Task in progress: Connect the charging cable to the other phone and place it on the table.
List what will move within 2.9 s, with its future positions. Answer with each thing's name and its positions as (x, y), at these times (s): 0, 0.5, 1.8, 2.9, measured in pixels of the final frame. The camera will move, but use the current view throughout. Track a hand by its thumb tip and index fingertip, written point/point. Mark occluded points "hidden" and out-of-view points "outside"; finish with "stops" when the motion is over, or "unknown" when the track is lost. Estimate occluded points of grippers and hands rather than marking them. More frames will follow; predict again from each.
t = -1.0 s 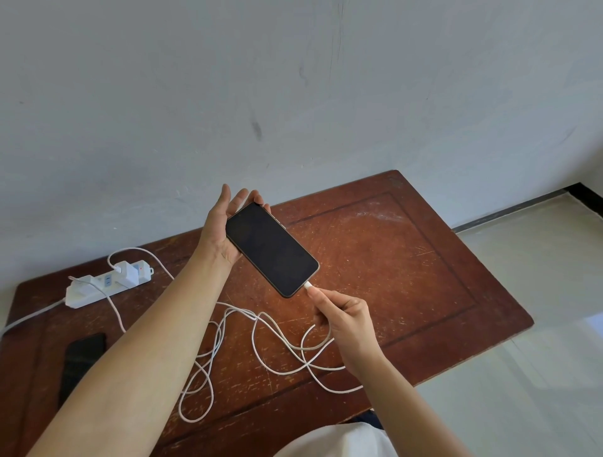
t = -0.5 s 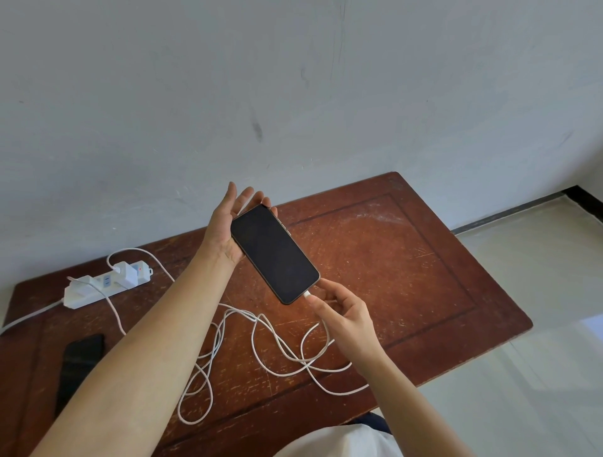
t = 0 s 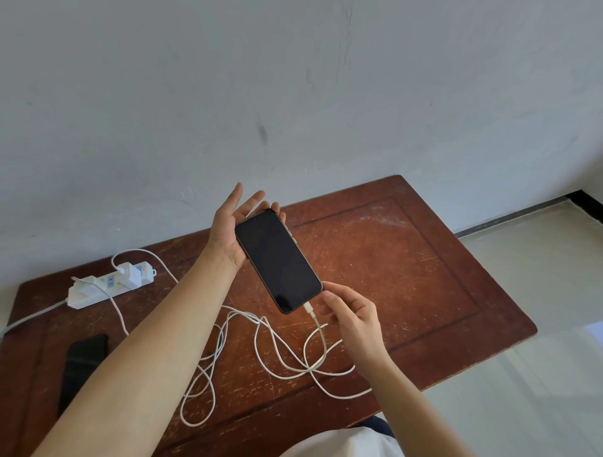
black smartphone with light-colored rim: (278, 261) (280, 263) (297, 268) (320, 274)
left hand: (252, 185)/(270, 195) (250, 186)/(270, 193) (287, 205)/(292, 212) (303, 241)/(300, 257)
right hand: (326, 293)/(316, 283) (326, 292)/(320, 288) (285, 308)/(318, 276) (318, 293)/(343, 274)

